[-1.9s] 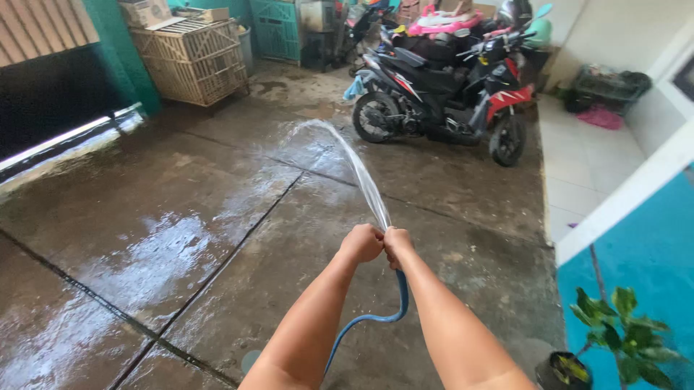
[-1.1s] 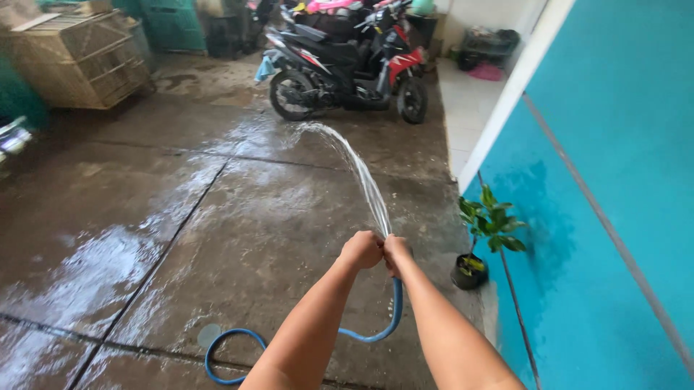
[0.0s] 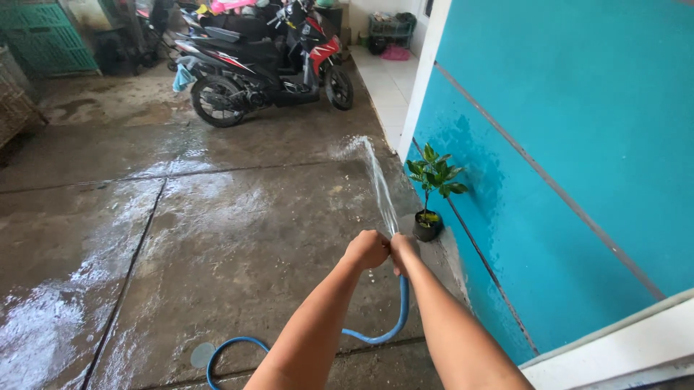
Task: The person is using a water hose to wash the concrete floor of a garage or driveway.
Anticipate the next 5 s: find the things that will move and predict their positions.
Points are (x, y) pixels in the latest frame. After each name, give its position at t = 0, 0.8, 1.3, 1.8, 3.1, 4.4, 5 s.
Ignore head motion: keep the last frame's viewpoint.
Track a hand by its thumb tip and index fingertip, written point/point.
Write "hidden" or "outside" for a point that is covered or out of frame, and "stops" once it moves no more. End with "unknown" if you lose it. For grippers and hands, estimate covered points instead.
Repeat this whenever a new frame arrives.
blue water hose: (403, 310) (416, 297) (428, 297) (426, 299) (394, 308) (421, 294) (386, 327)
left hand: (388, 248)/(391, 248) (387, 246)/(390, 245) (399, 247)/(401, 246) (400, 250)/(404, 248) (373, 255)/(374, 249) (374, 271)/(374, 266) (336, 343)/(329, 338)
right hand: (396, 236)/(392, 249) (392, 234)/(391, 245) (403, 233)/(402, 245) (404, 236)/(402, 247) (378, 234)/(374, 249) (362, 250)/(372, 260) (308, 323)/(326, 337)

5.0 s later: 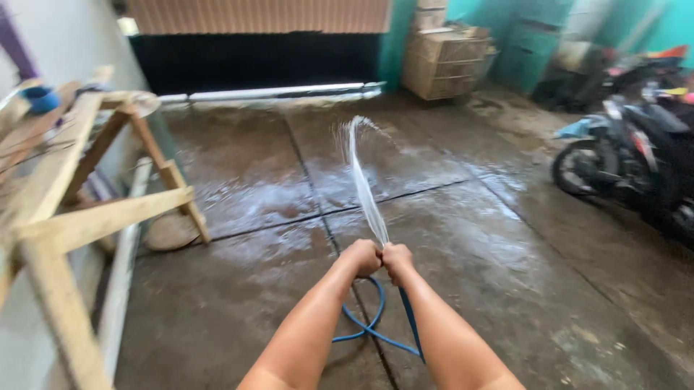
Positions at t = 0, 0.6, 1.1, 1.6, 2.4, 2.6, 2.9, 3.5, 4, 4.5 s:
blue water hose: (411, 317) (383, 301) (422, 318) (403, 353) outside outside outside outside outside outside
left hand: (382, 267)/(383, 264) (351, 251)/(352, 247) (397, 275)/(395, 271) (389, 303)/(383, 288) outside outside outside outside unknown
right hand: (388, 247)/(384, 264) (352, 233)/(350, 248) (388, 258)/(388, 270) (365, 277)/(367, 291) outside outside outside outside unknown

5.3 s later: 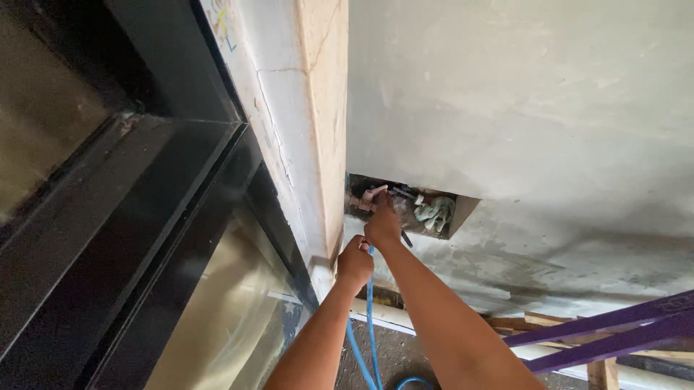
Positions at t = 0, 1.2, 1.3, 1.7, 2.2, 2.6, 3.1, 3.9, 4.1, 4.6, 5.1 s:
blue water hose: (355, 347) outside outside outside outside hidden hidden hidden hidden hidden hidden
pink tap handle: (377, 191) (474, 275) (474, 275) hidden hidden hidden hidden hidden hidden hidden hidden
left hand: (364, 246)/(368, 242) outside outside outside unknown
right hand: (374, 222)/(386, 188) outside outside outside unknown

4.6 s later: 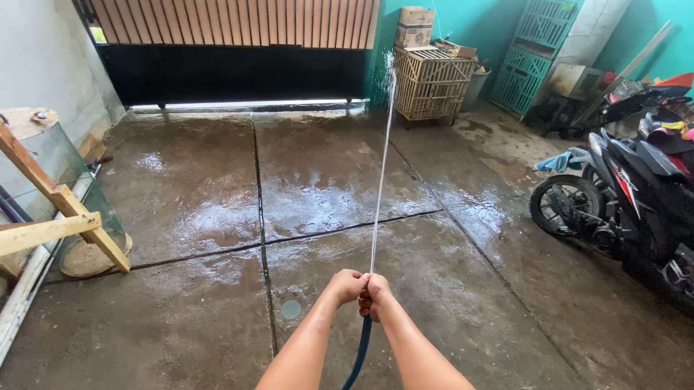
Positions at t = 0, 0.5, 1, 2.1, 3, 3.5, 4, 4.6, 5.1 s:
blue water hose: (363, 344) (369, 341) (361, 338) (329, 361) (313, 370) (314, 365) (314, 369) (308, 376) (301, 368)
left hand: (370, 275)/(366, 282) (372, 276)/(368, 286) (367, 273)/(364, 281) (335, 289)/(334, 298) (308, 298)/(307, 307) (303, 295)/(302, 305) (295, 298)/(297, 306) (283, 306)/(283, 312) (270, 301)/(273, 310)
right hand: (366, 276)/(371, 286) (366, 279)/(372, 287) (362, 275)/(365, 283) (331, 292)/(333, 302) (306, 300)/(308, 311) (299, 298)/(305, 310) (291, 301)/(300, 312) (281, 309)/(288, 320) (266, 306)/(277, 315)

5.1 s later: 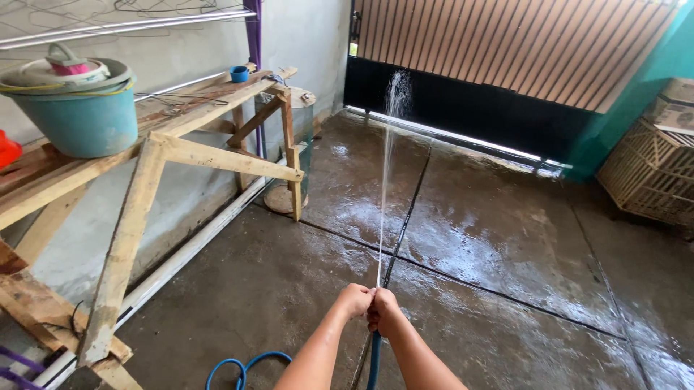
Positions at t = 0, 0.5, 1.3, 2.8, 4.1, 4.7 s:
blue water hose: (374, 358) (370, 354) (371, 357) (388, 375) (441, 340) (468, 292)
left hand: (376, 289)/(374, 298) (366, 284)/(365, 294) (367, 287)/(366, 298) (405, 305)/(400, 314) (477, 275)/(473, 294) (494, 230)/(500, 254)
right hand: (372, 290)/(377, 302) (363, 287)/(368, 297) (364, 290)/(369, 301) (400, 306)/(402, 319) (476, 269)/(460, 280) (510, 222)/(477, 239)

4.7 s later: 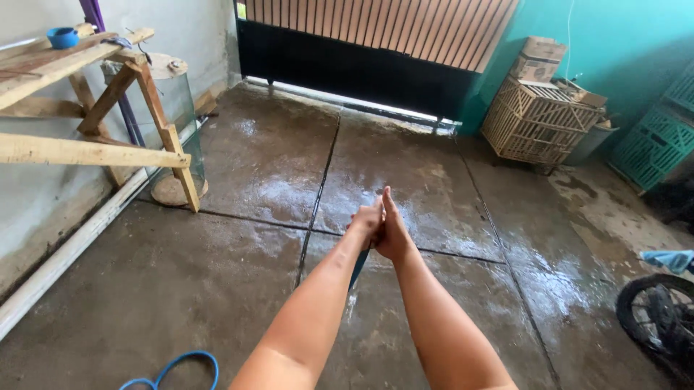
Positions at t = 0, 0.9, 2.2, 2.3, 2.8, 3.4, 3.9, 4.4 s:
blue water hose: (358, 268) (330, 213) (354, 197) (349, 197) (335, 189) (337, 182) (337, 182) (331, 191)
left hand: (377, 198)/(386, 221) (358, 165)/(357, 171) (368, 161)/(370, 167) (363, 163)/(365, 169) (346, 156)/(348, 163) (344, 149)/(348, 156) (341, 146)/(347, 153) (324, 153)/(331, 158)
right hand: (389, 188)/(360, 211) (348, 147)/(345, 159) (363, 149)/(359, 158) (358, 148)/(354, 155) (340, 144)/(336, 152) (339, 142)/(336, 149) (338, 141)/(335, 148) (320, 148)/(317, 154)

